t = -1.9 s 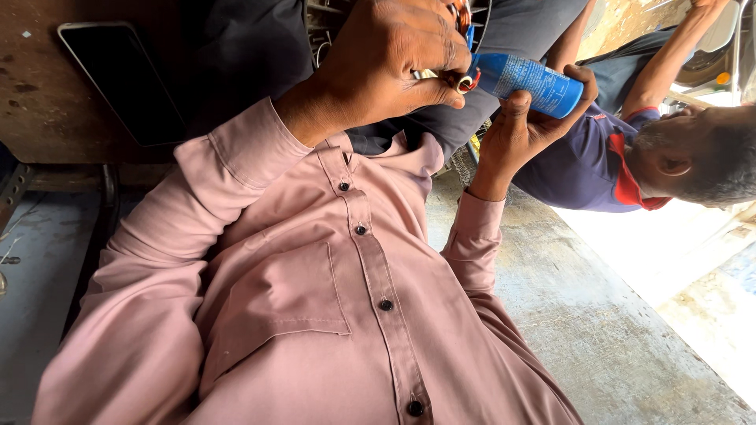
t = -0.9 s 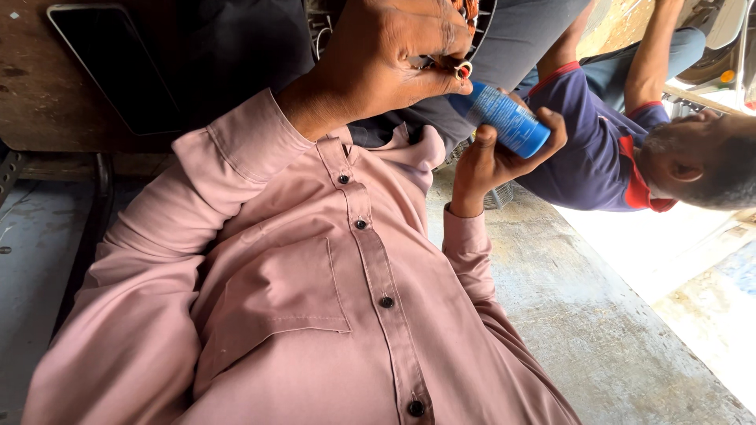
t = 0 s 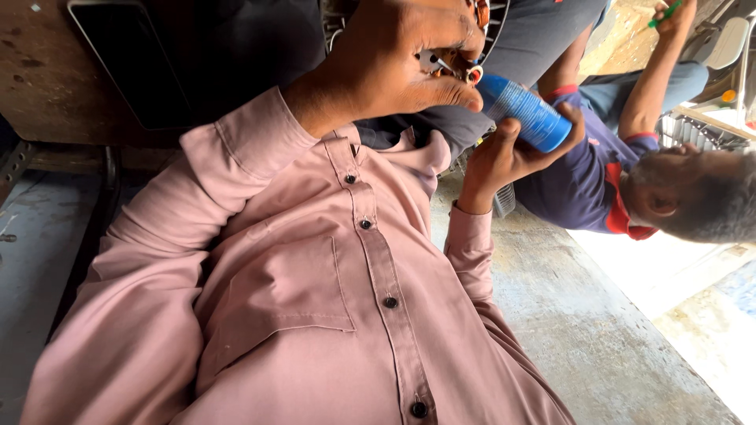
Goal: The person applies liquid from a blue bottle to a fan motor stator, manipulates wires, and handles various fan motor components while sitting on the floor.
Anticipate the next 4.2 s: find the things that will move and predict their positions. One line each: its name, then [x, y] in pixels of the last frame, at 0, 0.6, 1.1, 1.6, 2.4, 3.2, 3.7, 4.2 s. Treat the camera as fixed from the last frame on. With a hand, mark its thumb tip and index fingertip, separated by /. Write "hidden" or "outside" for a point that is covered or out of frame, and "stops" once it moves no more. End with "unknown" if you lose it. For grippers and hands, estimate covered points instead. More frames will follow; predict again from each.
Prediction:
blue plastic bottle: [524, 112] [549, 32] [617, 37] [611, 67] outside [655, 19] [635, 52] [607, 82]
copper-wound fan stator: [470, 14] [442, 45] [462, 21] [454, 12] [438, 36] [457, 27] [456, 20] [457, 7]
left hand: [475, 113]/[458, 61] [418, 162]/[412, 152] [420, 40]/[438, 25] outside [420, 50]/[431, 8] [439, 52]/outside [443, 41]/outside [441, 30]/outside
right hand: [513, 126]/[572, 109] [583, 51]/[581, 14] [636, 66]/[619, 21] [632, 93]/[625, 48] outside [665, 44]/outside [650, 72]/[722, 23] [623, 103]/[694, 53]

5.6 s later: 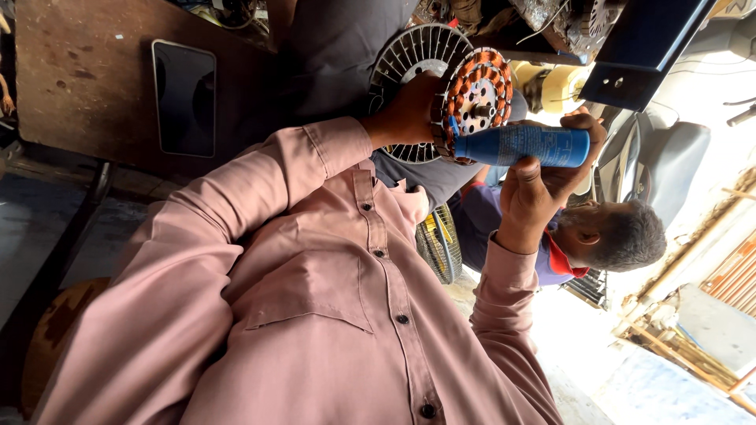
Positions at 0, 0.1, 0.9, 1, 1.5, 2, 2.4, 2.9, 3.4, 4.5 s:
blue plastic bottle: [523, 146] [523, 139] [539, 98] [543, 91] [558, 78] [571, 91] [569, 111] [561, 135] [548, 155] [526, 141]
copper-wound fan stator: [476, 104] [476, 105] [474, 118] [475, 117] [471, 121] [469, 119] [469, 116] [466, 112] [466, 109] [472, 110]
left hand: [461, 135]/[457, 102] [463, 139]/[458, 112] [464, 139]/[456, 121] [462, 140]/[454, 121] [459, 140]/[452, 126] [457, 138]/[455, 122] [458, 133]/[460, 115] [456, 134]/[460, 109] [455, 132]/[460, 106] [462, 139]/[458, 116]
right hand: [532, 167]/[581, 122] [531, 159]/[581, 112] [547, 119]/[595, 74] [550, 114]/[598, 68] [567, 88]/[614, 58] [580, 98]/[622, 74] [575, 119]/[619, 97] [567, 146]/[613, 122] [555, 170]/[601, 142] [531, 163]/[583, 119]

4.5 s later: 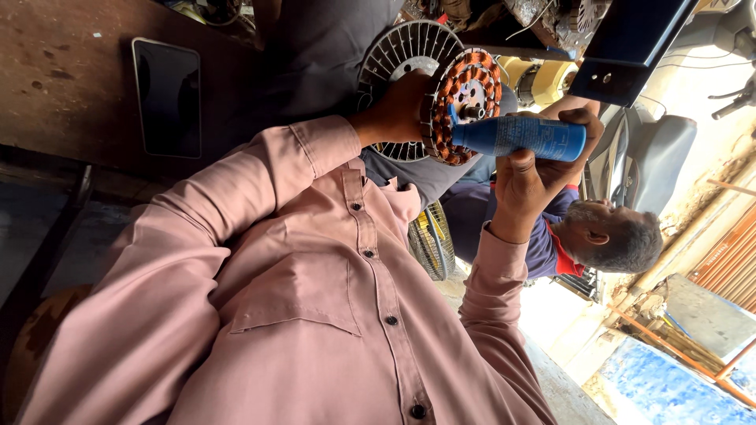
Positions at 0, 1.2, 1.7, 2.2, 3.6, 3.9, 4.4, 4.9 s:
blue plastic bottle: [520, 137] [547, 85] [538, 93] [559, 98] [528, 129] [517, 123] [550, 153] [541, 154]
copper-wound fan stator: [464, 104] [461, 113] [458, 113] [458, 114] [422, 92] [409, 68] outside outside
left hand: [455, 134]/[450, 111] [447, 134]/[444, 116] [448, 138]/[450, 116] [446, 136]/[448, 113] [409, 106]/[419, 86] [402, 95]/[412, 86] outside outside
right hand: [525, 160]/[577, 114] [548, 99]/[599, 67] [542, 111]/[591, 75] [565, 110]/[614, 81] [549, 138]/[554, 122] [537, 136]/[514, 114] [558, 164]/[535, 135] [559, 162]/[532, 136]

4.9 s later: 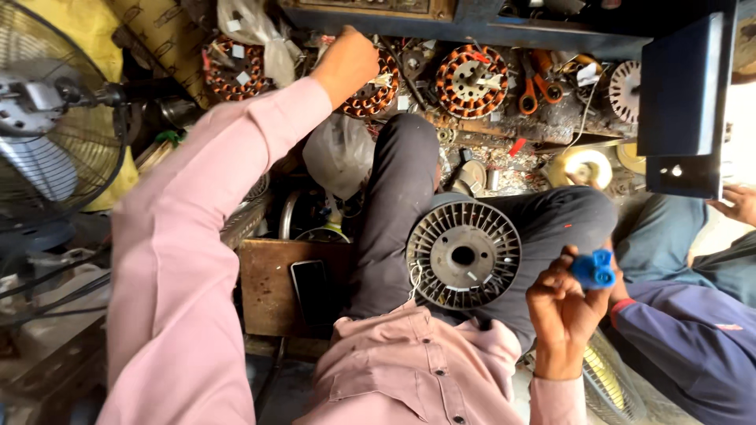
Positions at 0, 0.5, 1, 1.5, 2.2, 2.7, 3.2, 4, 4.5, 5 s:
blue plastic bottle: [593, 272] [582, 275] [493, 239] [440, 250] [438, 263] [426, 271] [311, 249] [292, 236] [303, 239] [312, 252]
copper-wound fan stator: [366, 83] [374, 77] [382, 90] stops
left hand: [356, 63]/[350, 64] [362, 67]/[356, 63] [454, 233]/[462, 185] [449, 268]/[434, 233] [439, 272]/[437, 241] [429, 281]/[428, 253] [336, 249]/[310, 228] [312, 237]/[288, 217] [323, 244]/[301, 218] [333, 256]/[311, 230]
right hand: [619, 275]/[573, 257] [609, 279]/[563, 258] [517, 237]/[474, 228] [469, 239]/[431, 234] [491, 273]/[457, 232] [447, 290]/[445, 235] [346, 198]/[353, 166] [330, 118]/[322, 90] [330, 105]/[332, 80] [344, 100]/[347, 99]

